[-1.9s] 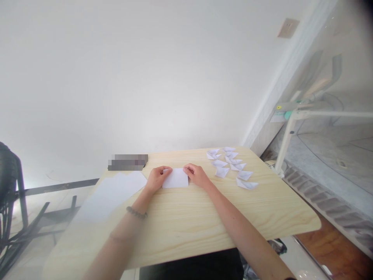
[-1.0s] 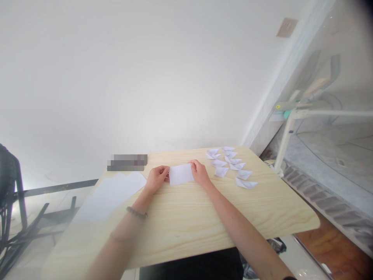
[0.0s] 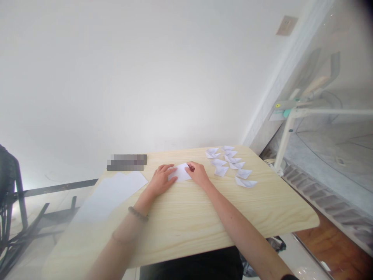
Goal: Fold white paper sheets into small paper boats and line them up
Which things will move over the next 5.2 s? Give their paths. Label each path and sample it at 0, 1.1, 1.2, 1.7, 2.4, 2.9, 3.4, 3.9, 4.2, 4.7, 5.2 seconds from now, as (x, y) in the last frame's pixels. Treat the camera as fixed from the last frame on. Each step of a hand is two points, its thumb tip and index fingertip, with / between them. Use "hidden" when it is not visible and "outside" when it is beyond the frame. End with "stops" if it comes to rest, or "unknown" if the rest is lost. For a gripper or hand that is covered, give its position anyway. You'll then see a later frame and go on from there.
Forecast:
folded white paper sheet: (180, 173) (179, 175) (179, 175) (179, 176) (179, 175) (179, 176) (180, 176) (180, 175) (181, 176) (179, 177) (177, 180)
right hand: (188, 168)/(185, 167) (186, 172)/(178, 170) (186, 173)/(178, 170) (183, 172)/(179, 171) (183, 174)/(180, 169) (183, 173)/(180, 170) (185, 172)/(182, 172) (186, 172)/(186, 175) (187, 172)/(186, 175) (184, 173)/(184, 173) (183, 174)/(182, 172)

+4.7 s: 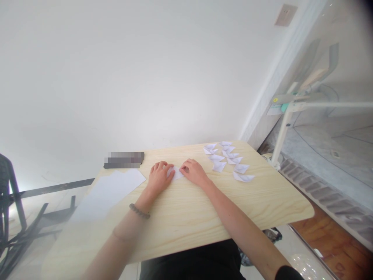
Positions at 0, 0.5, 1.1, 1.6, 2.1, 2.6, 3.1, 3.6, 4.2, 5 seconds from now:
folded white paper sheet: (177, 173) (175, 177) (173, 182) (172, 181) (171, 181) (174, 178) stops
left hand: (174, 172)/(174, 166) (174, 173)/(172, 168) (174, 172)/(176, 174) (172, 170)/(172, 175) (172, 169)/(170, 174) (170, 169)/(172, 172) (171, 170)/(172, 174) stops
right hand: (182, 170)/(182, 170) (181, 171)/(179, 168) (179, 174)/(178, 175) (182, 173)/(183, 177) (182, 172)/(187, 177) (184, 166)/(184, 171) stops

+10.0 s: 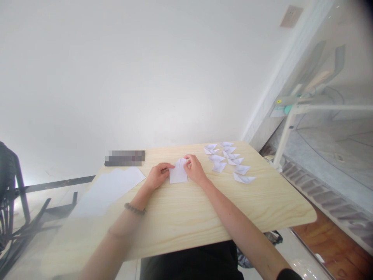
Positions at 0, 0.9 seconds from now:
folded white paper sheet: (178, 172) (174, 165)
right hand: (187, 165)/(184, 159) (178, 172)/(176, 171)

